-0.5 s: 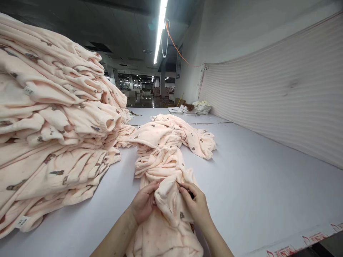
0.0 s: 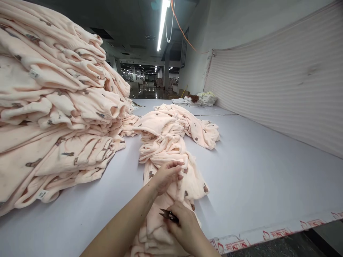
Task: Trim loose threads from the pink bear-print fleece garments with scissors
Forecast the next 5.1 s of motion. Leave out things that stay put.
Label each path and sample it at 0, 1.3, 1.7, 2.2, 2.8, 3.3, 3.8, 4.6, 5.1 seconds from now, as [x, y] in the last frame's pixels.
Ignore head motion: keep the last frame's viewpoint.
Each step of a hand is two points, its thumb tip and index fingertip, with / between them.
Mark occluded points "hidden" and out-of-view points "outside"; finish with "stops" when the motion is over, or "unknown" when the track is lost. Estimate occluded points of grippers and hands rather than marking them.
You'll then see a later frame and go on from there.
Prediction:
black thread snips: [169, 216] [187, 202] [177, 193] [181, 207] [176, 195] [181, 192] [180, 189] [165, 206] [162, 207]
tied bundle of pink bear-print fleece garments: [167, 156] [163, 153] [163, 153] [162, 151] stops
left hand: [182, 167]/[183, 166] [152, 201]/[154, 191] [153, 201]/[155, 201] [153, 201]/[151, 199] [156, 183]/[168, 190] [164, 177]/[175, 181] [167, 176]/[176, 176] [143, 187]/[143, 187] [153, 204]/[151, 199]
right hand: [173, 223]/[166, 220] [176, 196]/[178, 201] [169, 187]/[164, 178] [174, 214]/[171, 202] [173, 198]/[169, 189] [179, 192]/[176, 184] [180, 189]/[176, 185] [163, 210]/[161, 212] [165, 212]/[160, 201]

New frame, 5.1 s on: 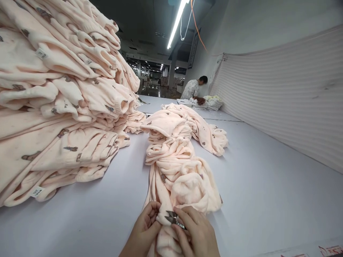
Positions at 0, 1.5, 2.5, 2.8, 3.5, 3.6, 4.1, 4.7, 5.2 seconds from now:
black thread snips: [176, 221] [183, 221] [189, 207] [205, 233] [195, 231] [189, 230] [197, 209] [194, 217] [185, 247]
left hand: [166, 218]/[163, 211] [167, 215]/[164, 193] [178, 199]/[184, 207] [190, 184]/[191, 189] [176, 223]/[177, 222] [177, 223]/[178, 221] [177, 209]/[187, 217] [186, 206]/[197, 211] [176, 200]/[179, 204]
right hand: [179, 227]/[173, 213] [186, 225]/[180, 216] [192, 208]/[187, 200] [190, 230]/[189, 219] [187, 235]/[183, 220] [189, 233]/[183, 220] [198, 209]/[197, 215] [200, 222]/[195, 210] [183, 255]/[178, 253]

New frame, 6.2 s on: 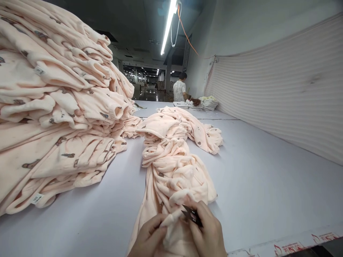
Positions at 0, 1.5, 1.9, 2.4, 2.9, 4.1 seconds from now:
black thread snips: [192, 215] [187, 221] [166, 246] [181, 204] [186, 218] [180, 209]
left hand: [168, 226]/[170, 222] [163, 193]/[187, 211] [161, 176]/[176, 196] [172, 227]/[169, 223] [165, 215]/[165, 213] [162, 197]/[174, 194]
right hand: [191, 219]/[184, 210] [188, 220]/[183, 213] [162, 255]/[161, 238] [177, 203]/[173, 201] [182, 219]/[178, 211] [180, 211]/[176, 199]

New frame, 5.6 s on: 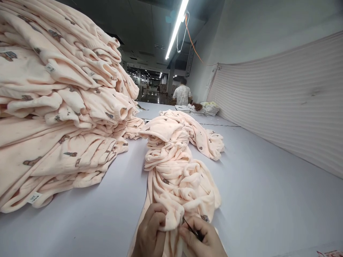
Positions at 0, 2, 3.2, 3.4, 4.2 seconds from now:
black thread snips: [193, 231] [190, 246] [190, 231] outside [196, 256]
left hand: [161, 226]/[164, 233] [177, 221]/[166, 218] [152, 238]/[153, 225] unknown
right hand: [180, 227]/[187, 241] [181, 242]/[176, 232] [183, 226]/[183, 236] [187, 255]/[190, 256] [188, 249]/[183, 247]

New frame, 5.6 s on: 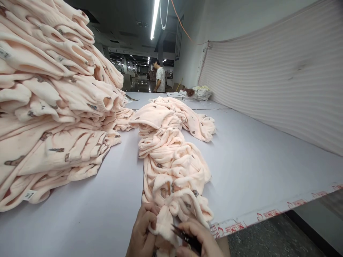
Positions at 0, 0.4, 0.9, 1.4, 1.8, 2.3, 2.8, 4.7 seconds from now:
black thread snips: [186, 238] [180, 232] [194, 205] [197, 215] [189, 209] [188, 203] [190, 210] [232, 189]
left hand: [154, 226]/[153, 234] [155, 227]/[153, 234] [169, 215]/[170, 218] [169, 194]/[176, 205] [171, 196]/[175, 206] [173, 199]/[181, 197] [178, 198]/[184, 189] [204, 161]/[203, 157]
right hand: [179, 245]/[175, 231] [176, 234]/[170, 227] [186, 199]/[184, 207] [195, 215]/[192, 205] [187, 208]/[183, 199] [187, 205]/[183, 195] [185, 210]/[181, 201] [226, 184]/[223, 190]

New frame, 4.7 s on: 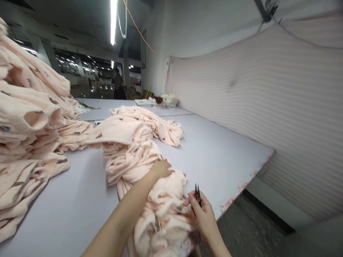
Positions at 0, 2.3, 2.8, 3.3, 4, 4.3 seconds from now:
black thread snips: [197, 196] [172, 202] [192, 198] [184, 202] [177, 199] [190, 188]
tied bundle of pink bear-print fleece garments: [138, 160] [115, 153] [120, 156] [123, 155] [120, 154] [119, 155]
right hand: [192, 192]/[191, 198] [178, 199]/[171, 196] [185, 197]/[183, 199] [183, 201]/[179, 194] [175, 199]/[171, 192] [186, 191]/[183, 180]

